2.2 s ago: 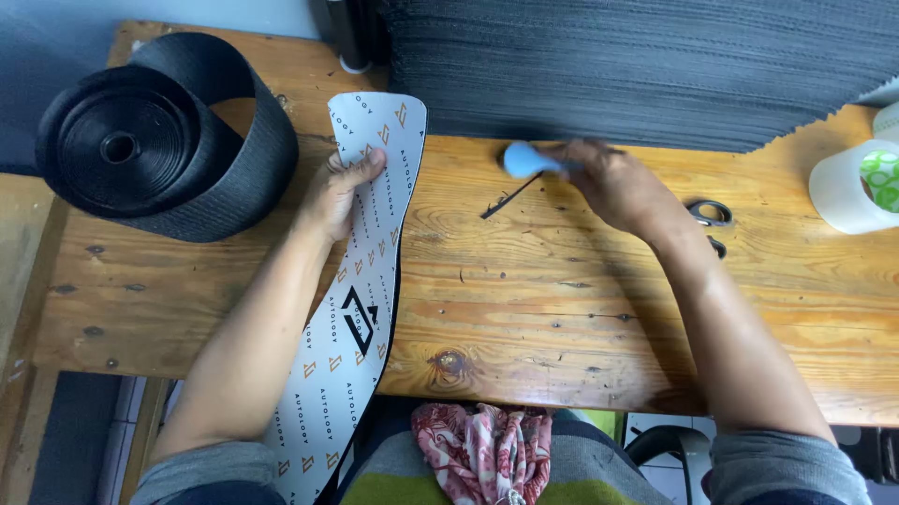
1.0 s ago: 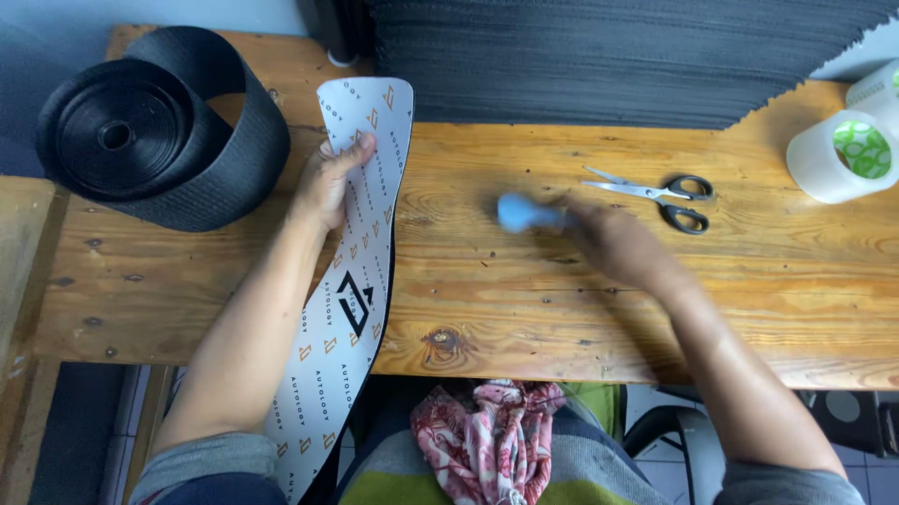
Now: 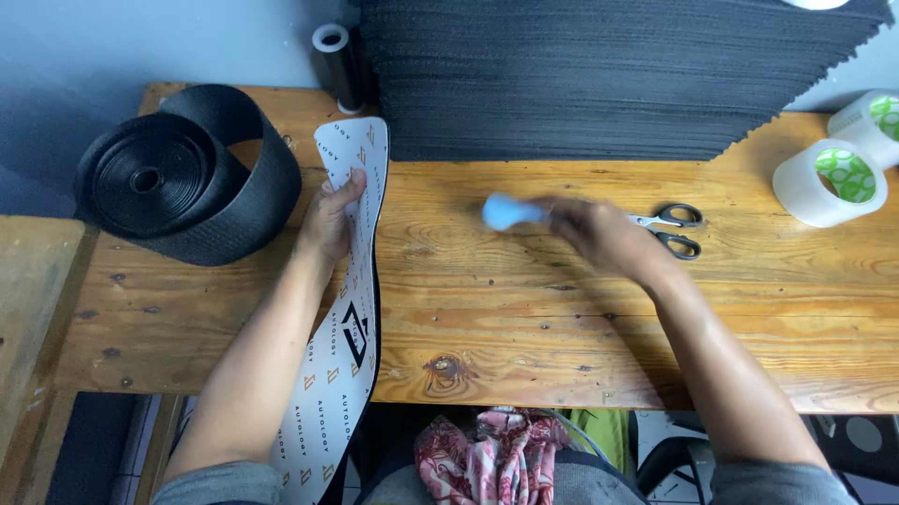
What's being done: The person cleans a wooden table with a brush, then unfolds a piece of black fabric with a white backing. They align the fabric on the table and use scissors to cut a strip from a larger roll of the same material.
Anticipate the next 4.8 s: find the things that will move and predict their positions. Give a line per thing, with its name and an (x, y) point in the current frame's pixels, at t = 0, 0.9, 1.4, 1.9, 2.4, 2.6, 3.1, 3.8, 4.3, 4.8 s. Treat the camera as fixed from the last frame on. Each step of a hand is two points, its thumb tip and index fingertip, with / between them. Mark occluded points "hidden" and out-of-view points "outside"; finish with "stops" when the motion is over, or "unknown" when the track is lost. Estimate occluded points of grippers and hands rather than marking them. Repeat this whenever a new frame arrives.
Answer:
light blue brush: (531, 213) (439, 172) (510, 192) (459, 216) (533, 352) (577, 183) (567, 202) (520, 277) (534, 274) (534, 274)
black-handled scissors: (652, 222) (652, 222) (652, 222) (652, 222) (652, 222) (652, 222) (652, 222) (652, 222) (646, 212) (617, 205)
black fabric strip with white printed backing: (353, 334) (348, 325) (352, 323) (336, 346) (350, 330) (362, 329) (366, 327) stops
left hand: (368, 159)/(371, 161) (345, 163)/(343, 177) (369, 151)/(362, 167) (320, 168)/(335, 176) (360, 155)/(362, 160) (404, 182)/(392, 192) (414, 185)/(397, 200) (419, 191)/(403, 204) (407, 195)/(406, 190) (413, 195)/(399, 211)
right hand: (540, 225)/(532, 218) (451, 181)/(432, 163) (532, 195)/(514, 193) (478, 228)/(455, 210) (530, 345)/(536, 360) (593, 201)/(588, 189) (585, 217)/(572, 193) (536, 280)/(517, 273) (642, 233)/(641, 210) (619, 226)/(610, 209)

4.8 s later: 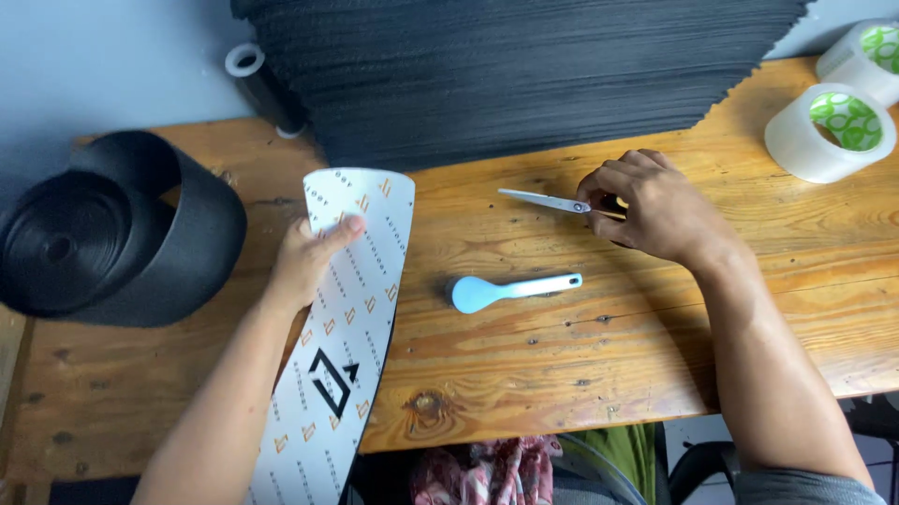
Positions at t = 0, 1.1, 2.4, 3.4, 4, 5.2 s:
light blue brush: (513, 290) (513, 290) (513, 290) (513, 290) (579, 169) (617, 190)
black-handled scissors: (584, 208) (574, 192) (678, 140) (723, 185) stops
left hand: (361, 223)/(350, 243) (359, 223)/(363, 224) (361, 222)/(366, 214) (358, 219)/(360, 217) stops
right hand: (599, 222)/(587, 205) (600, 237)/(606, 182) (716, 159)/(716, 145) (645, 175)/(634, 168) (596, 182)/(595, 152) (647, 185)/(643, 180)

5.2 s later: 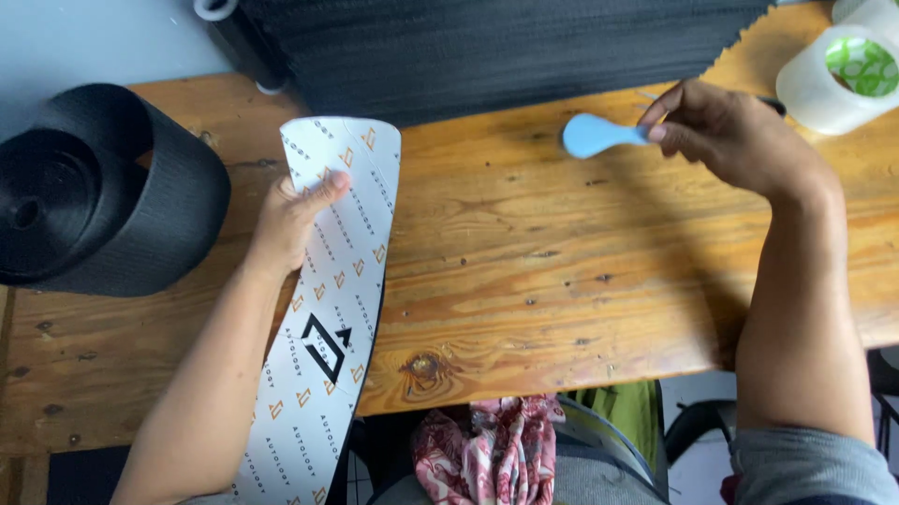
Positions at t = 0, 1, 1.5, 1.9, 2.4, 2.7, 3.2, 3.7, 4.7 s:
light blue brush: (624, 135) (548, 298) (598, 136) (619, 140) (619, 140) (619, 140) hidden hidden hidden
black fabric strip with white printed backing: (324, 348) (332, 352) (374, 324) (363, 313) (367, 289) (424, 238) (486, 190) (494, 179) (504, 142)
left hand: (343, 179)/(347, 171) (369, 176)/(356, 198) (480, 189)/(449, 208) (503, 217)/(466, 222) (510, 217)/(477, 210) (481, 211)/(461, 192) (326, 232)/(325, 219) (294, 210)/(289, 198) (296, 193)/(258, 113)
right hand: (654, 135)/(649, 130) (556, 255)/(535, 266) (562, 136)/(551, 136) (534, 214)/(537, 232) (537, 203)/(544, 221) (593, 162)/(593, 173) (667, 130)/(674, 151) (680, 132)/(662, 128) (697, 104)/(693, 111)

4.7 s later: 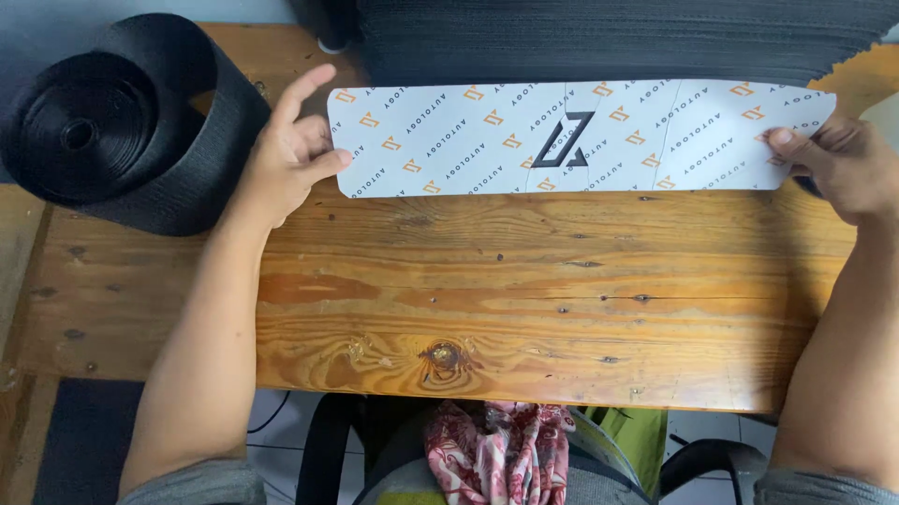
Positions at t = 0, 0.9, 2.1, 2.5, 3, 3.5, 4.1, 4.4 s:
black fabric strip with white printed backing: (566, 140) (569, 141) (550, 139) (557, 137) (563, 133) (561, 143) (554, 125) (554, 115)
left hand: (350, 158)/(327, 70) (339, 128)/(337, 125) (319, 103)/(330, 112) (333, 110)/(334, 128) (351, 125)/(349, 124) (347, 125)/(351, 108) (338, 122)/(334, 104) (333, 119)/(332, 96)
right hand: (774, 133)/(766, 140) (787, 149)/(766, 136) (773, 132)/(751, 125) (787, 131)/(780, 108) (792, 120)/(785, 126) (776, 125)/(767, 129) (769, 117)/(766, 112) (772, 115)/(770, 117)

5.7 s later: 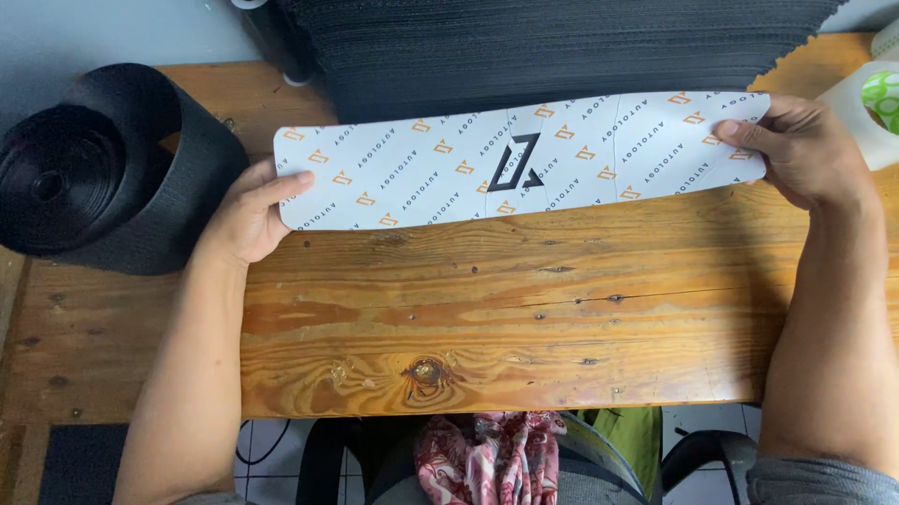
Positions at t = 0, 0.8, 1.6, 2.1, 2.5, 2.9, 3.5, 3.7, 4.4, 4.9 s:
light blue brush: hidden hidden hidden (616, 144) (617, 139) (619, 132) (623, 118) stops
black fabric strip with white printed backing: (517, 161) (491, 129) (478, 95) (479, 85) (489, 118) (490, 161) (515, 171) (506, 162) (528, 168) (525, 181)
left hand: (309, 179)/(332, 160) (254, 170)/(258, 124) (239, 167)/(238, 118) (244, 163)/(241, 115) (250, 171)/(255, 122) (273, 178)/(288, 136) (313, 186)/(304, 168) (302, 166)/(298, 175) (296, 145)/(310, 171) (303, 162)/(311, 171)
right hand: (723, 130)/(712, 120) (791, 102)/(777, 122) (643, 142)/(649, 113) (650, 153)/(656, 166) (661, 155)/(652, 125) (817, 87)/(749, 110) (741, 138)/(725, 124) (728, 153)/(708, 147) (756, 129)/(728, 135) (747, 161)/(718, 160)

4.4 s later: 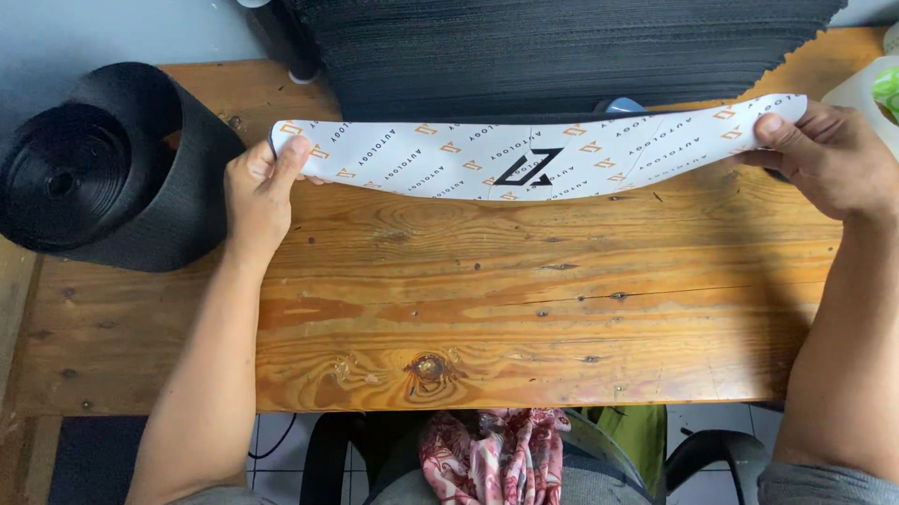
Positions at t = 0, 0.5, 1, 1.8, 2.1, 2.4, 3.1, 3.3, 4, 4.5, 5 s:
black fabric strip with white printed backing: (531, 163) (529, 176) (520, 190) (507, 178) (509, 174) (522, 175) stops
left hand: (300, 140)/(314, 166) (307, 157)/(315, 167) (319, 191)/(323, 172) (316, 189)/(309, 144) (308, 173)/(311, 148) (308, 170)/(296, 171) (312, 173)/(309, 165) (315, 174)/(312, 165) (316, 172)/(304, 171) (310, 169)/(299, 156) (309, 174)/(290, 165)
right hand: (764, 123)/(735, 130) (754, 155)/(725, 155) (755, 197)/(705, 177) (721, 181)/(703, 150) (714, 182)/(727, 166) (725, 177)/(731, 153) (726, 165)/(735, 162) (726, 168)/(750, 165) (729, 169)/(725, 153) (727, 173)/(739, 169) (723, 171)/(738, 168)

